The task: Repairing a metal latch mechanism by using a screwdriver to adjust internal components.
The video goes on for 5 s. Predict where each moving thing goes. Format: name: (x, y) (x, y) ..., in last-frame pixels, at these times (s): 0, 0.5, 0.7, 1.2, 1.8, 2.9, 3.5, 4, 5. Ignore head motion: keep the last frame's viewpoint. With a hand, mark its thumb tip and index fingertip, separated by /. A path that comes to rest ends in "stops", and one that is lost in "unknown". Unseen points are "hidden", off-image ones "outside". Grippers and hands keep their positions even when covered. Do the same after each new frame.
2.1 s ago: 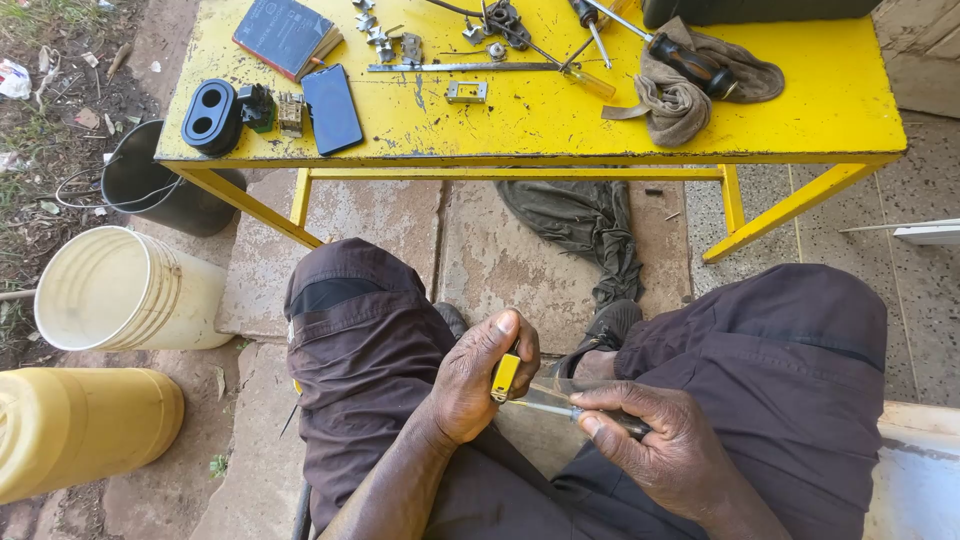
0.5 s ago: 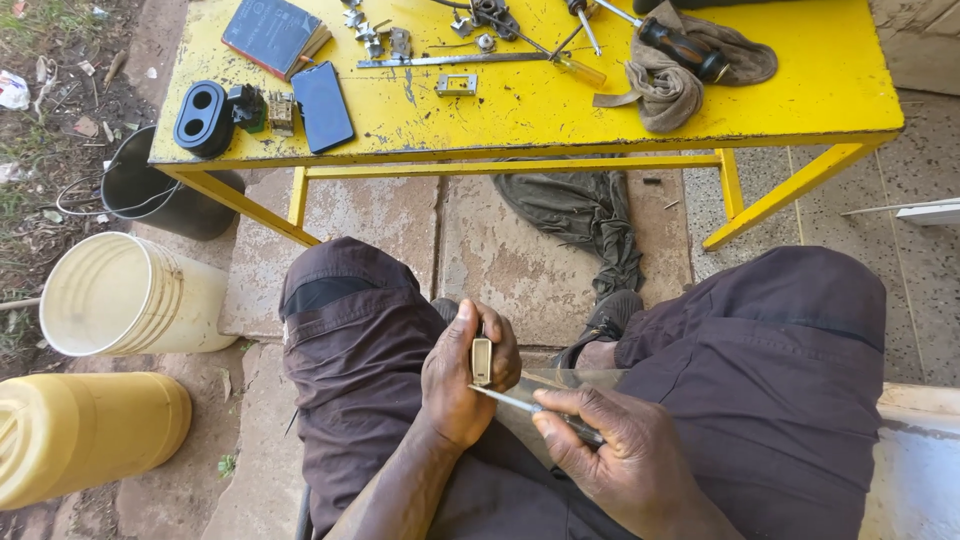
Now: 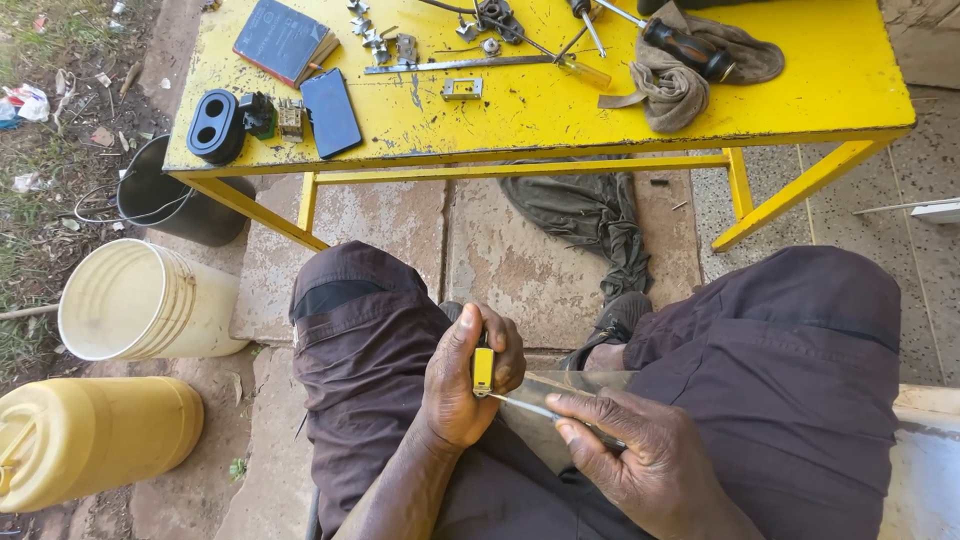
right hand: (564, 429)/(548, 398) (565, 433)/(549, 402) (564, 433)/(549, 404) (565, 428)/(550, 399) (568, 429)/(552, 398) (555, 422)/(546, 400) (554, 414)/(547, 391) (563, 415)/(554, 390) (549, 412)/(541, 392)

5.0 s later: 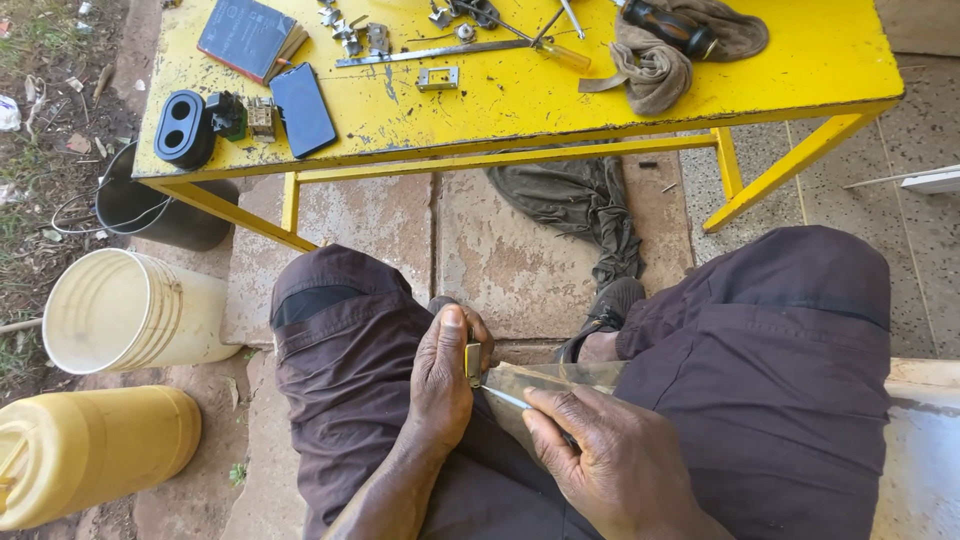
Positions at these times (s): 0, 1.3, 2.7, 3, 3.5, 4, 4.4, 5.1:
small brass latch mechanism: (473, 363) (477, 370) (483, 376) (484, 390) stops
thin dark-handled screwdriver: (534, 409) (544, 414) (556, 408) (550, 418) (542, 409) (557, 407) (565, 413) (555, 419)
left hand: (454, 310)/(485, 341) (463, 315)/(493, 349) (477, 320)/(494, 346) (485, 331)/(502, 372) (490, 341)/(502, 377) (487, 337)/(502, 384) (487, 335)/(504, 375) (484, 334)/(501, 373)
right hand: (535, 413)/(527, 393) (531, 413)/(528, 401) (556, 417)/(544, 391) (547, 423)/(538, 403) (535, 413)/(536, 418) (543, 411)/(540, 403) (564, 414)/(548, 408) (548, 425)/(539, 408)

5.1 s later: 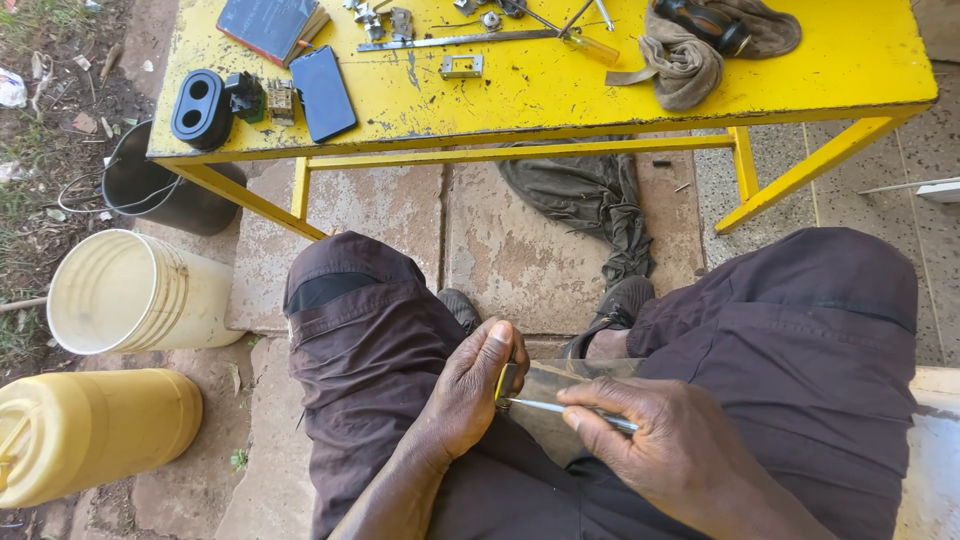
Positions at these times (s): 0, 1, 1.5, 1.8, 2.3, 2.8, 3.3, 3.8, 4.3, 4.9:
small brass latch mechanism: (506, 384) (524, 427) (525, 399) (507, 399) (496, 413) (497, 414) (499, 421) (494, 416) (484, 403) (494, 420)
thin dark-handled screwdriver: (576, 413) (573, 414) (603, 397) (615, 423) (591, 436) (587, 443) (582, 445) (573, 443) (565, 436) (575, 440)
left hand: (507, 325)/(521, 364) (542, 368)/(548, 411) (524, 352)/(521, 365) (516, 345)/(508, 357) (510, 352)/(500, 379) (504, 348)/(508, 393) (517, 355)/(512, 403) (500, 346)/(503, 394) (480, 332)/(485, 378) (515, 356)/(503, 398)
right hand: (569, 418)/(559, 400) (572, 416)/(588, 411) (614, 410)/(606, 400) (620, 437)/(604, 413) (594, 446)/(581, 422) (587, 451)/(575, 429) (583, 454)/(573, 430) (565, 453)/(560, 431) (559, 442)/(554, 430) (568, 452)/(561, 430)

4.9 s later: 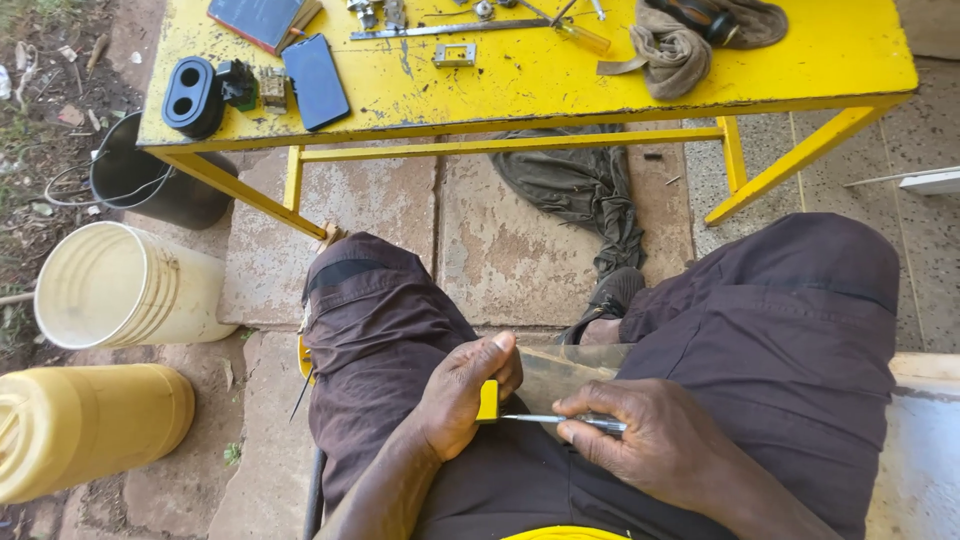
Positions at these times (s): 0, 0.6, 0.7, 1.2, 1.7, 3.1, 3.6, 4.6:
small brass latch mechanism: (489, 401) (476, 385) (475, 386) (475, 384) (469, 373) (469, 376) (464, 383) (449, 375)
thin dark-handled screwdriver: (569, 420) (555, 410) (554, 411) (557, 410) (571, 396) (525, 418) (539, 413) (523, 405)
left hand: (510, 337)/(498, 379) (471, 309)/(474, 362) (468, 310)/(472, 362) (456, 314)/(470, 362) (449, 304)/(464, 351) (449, 311)/(460, 353) (434, 316)/(463, 353) (390, 314)/(444, 349)
right hand: (562, 432)/(555, 411) (549, 413)/(543, 401) (549, 413)/(542, 404) (553, 414)/(545, 403) (567, 408)/(560, 387) (512, 421)/(516, 405) (530, 424)/(524, 401) (513, 401)/(517, 415)

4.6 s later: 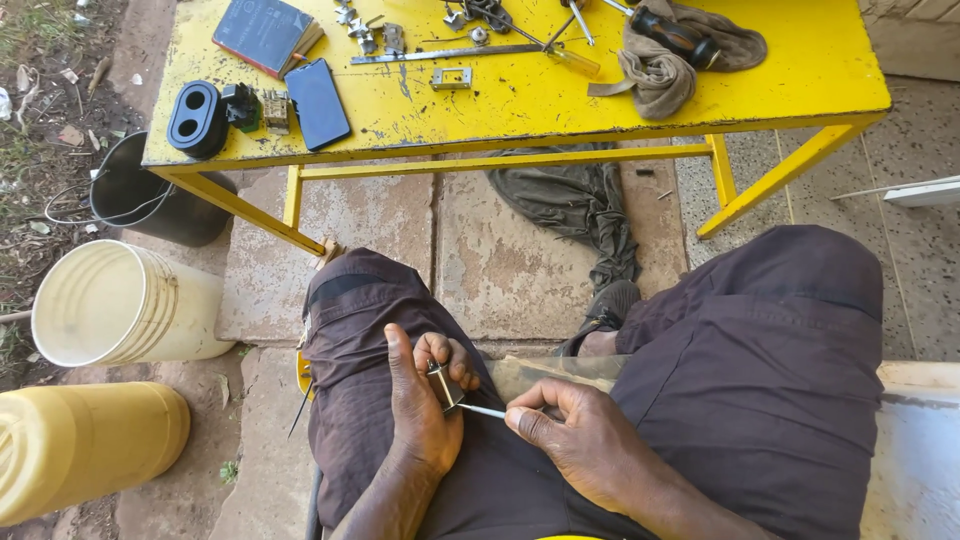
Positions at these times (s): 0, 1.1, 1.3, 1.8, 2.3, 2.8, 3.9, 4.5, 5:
small brass latch mechanism: (446, 388) (461, 392) (457, 390) (459, 392) (448, 379) (438, 365) (435, 375) (458, 387) (469, 388)
thin dark-handled screwdriver: (519, 417) (529, 419) (533, 417) (519, 423) (505, 414) (507, 399) (500, 406) (530, 416) (548, 398)
left hand: (388, 328)/(440, 363) (459, 350)/(470, 352) (455, 346)/(464, 350) (458, 349)/(471, 348) (407, 320)/(453, 329) (372, 324)/(436, 329) (387, 333)/(433, 353) (460, 337)/(490, 341) (475, 341)/(469, 352)
right hand: (509, 414)/(513, 428) (517, 430)/(515, 405) (524, 428)/(521, 403) (508, 435)/(512, 411) (495, 424)/(513, 418) (497, 406)/(516, 421) (496, 405)/(527, 439) (525, 422)/(518, 413) (545, 407)/(540, 388)

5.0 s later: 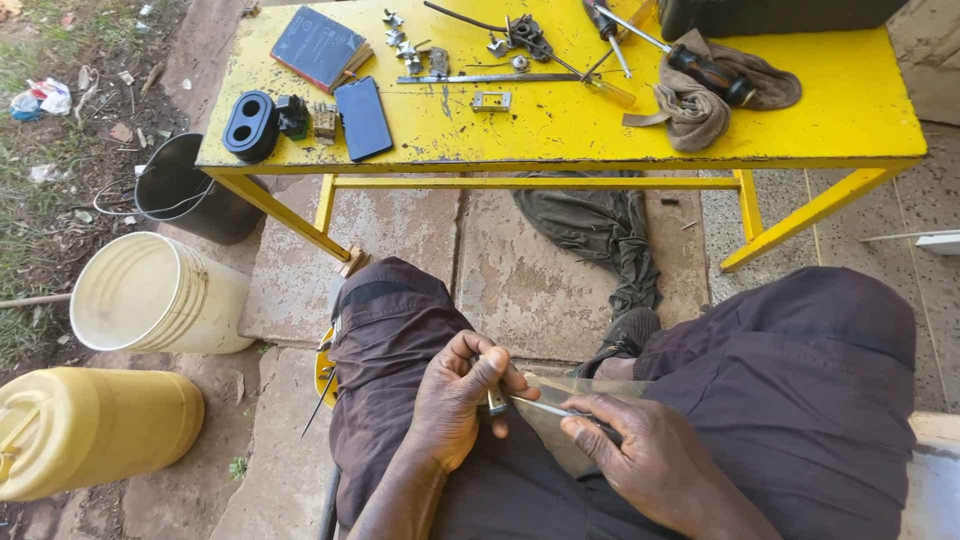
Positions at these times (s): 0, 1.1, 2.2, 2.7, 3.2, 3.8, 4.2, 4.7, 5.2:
small brass latch mechanism: (494, 397) (491, 397) (486, 393) (485, 391) (493, 399) (477, 391) (472, 386) (482, 371) (495, 386)
thin dark-handled screwdriver: (570, 414) (559, 429) (541, 423) (548, 422) (548, 426) (537, 424) (534, 416) (561, 403) (565, 422)
left hand: (503, 353)/(495, 362) (485, 338)/(506, 378) (481, 335)/(497, 370) (484, 332)/(497, 366) (498, 342)/(505, 375) (465, 334)/(484, 367) (447, 331)/(471, 358) (450, 326)/(489, 345) (457, 334)/(505, 359)
right hand: (567, 423)/(562, 404) (553, 436)/(542, 408) (541, 438)/(517, 402) (549, 429)/(546, 424) (546, 438)/(529, 410) (528, 422)/(531, 430) (528, 412)/(534, 438) (556, 408)/(552, 400) (557, 426)/(546, 405)

